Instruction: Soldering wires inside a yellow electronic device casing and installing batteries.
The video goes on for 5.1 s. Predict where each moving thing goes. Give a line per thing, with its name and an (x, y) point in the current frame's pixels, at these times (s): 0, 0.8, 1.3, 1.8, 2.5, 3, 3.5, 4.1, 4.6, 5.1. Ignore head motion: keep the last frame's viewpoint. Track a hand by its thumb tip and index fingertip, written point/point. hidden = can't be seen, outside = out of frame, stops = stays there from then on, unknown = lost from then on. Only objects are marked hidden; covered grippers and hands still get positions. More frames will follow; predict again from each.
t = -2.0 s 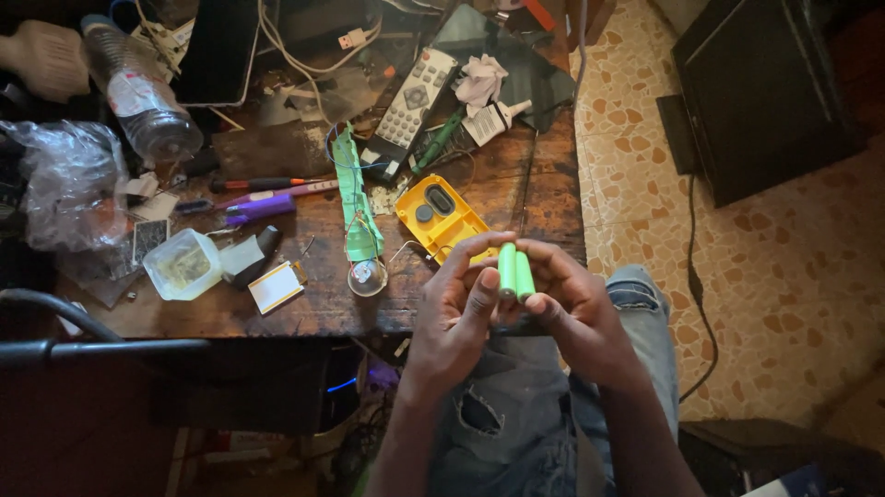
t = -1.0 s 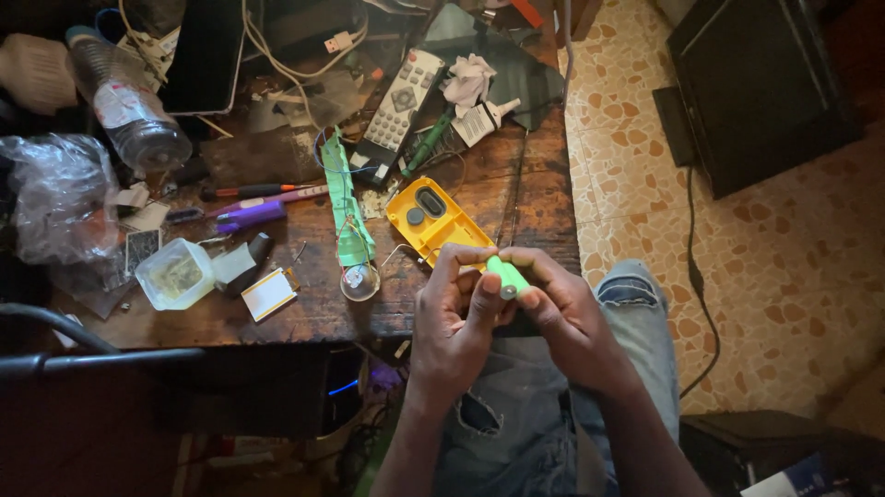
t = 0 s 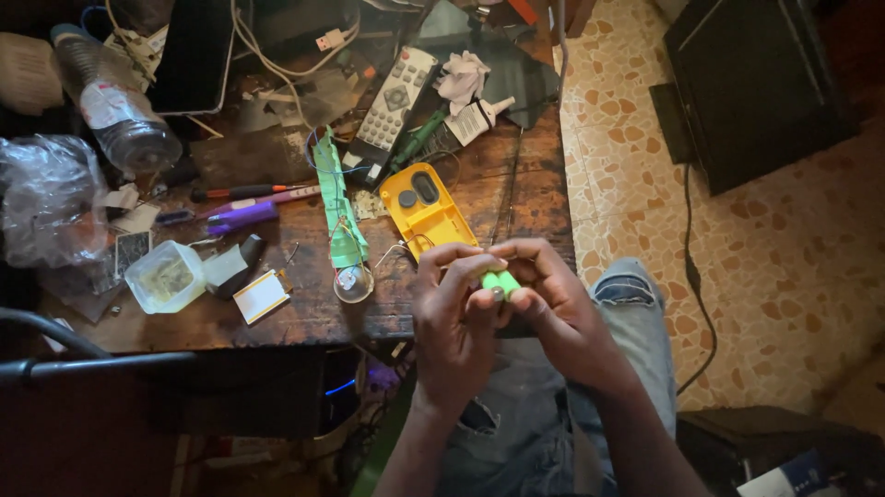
pair of green batteries: (499, 284) (477, 277) (491, 290) (504, 298) (499, 300) (499, 290) (512, 294) stops
left hand: (482, 296)/(499, 263) (472, 269)/(491, 284) (476, 261)/(496, 293) (503, 303)/(515, 296) (520, 317)/(516, 296) (512, 294)/(507, 271) (505, 302)/(511, 272) (504, 302)/(505, 274) (509, 300)/(508, 272) (516, 301)/(512, 273)
right hand: (516, 297)/(491, 264) (481, 324)/(509, 223) (484, 328)/(488, 244) (484, 320)/(511, 246) (494, 317)/(498, 262) (521, 318)/(522, 276) (510, 315)/(523, 303) (510, 317)/(530, 307) (514, 316)/(536, 297) (508, 312)/(522, 304)

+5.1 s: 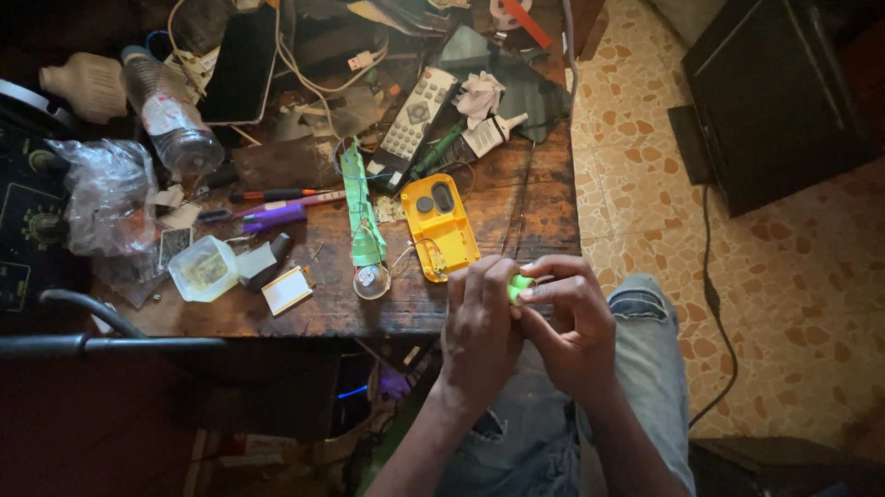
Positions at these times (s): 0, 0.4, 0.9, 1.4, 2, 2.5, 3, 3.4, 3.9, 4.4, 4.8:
black tweezers: (523, 195) (523, 195) (523, 195) (523, 195) (595, 207) (562, 222) (552, 225) (547, 222) (543, 223) (543, 224) (536, 220)
right hand: (511, 306)/(525, 298) (510, 303)/(528, 287) (508, 304)/(525, 295) (508, 205)/(540, 170) (596, 210)/(579, 200) (564, 217)/(552, 217) (558, 217)/(542, 216) (546, 218)/(532, 218) (541, 218)/(528, 218) (545, 215)/(533, 218) (533, 216)/(521, 220)

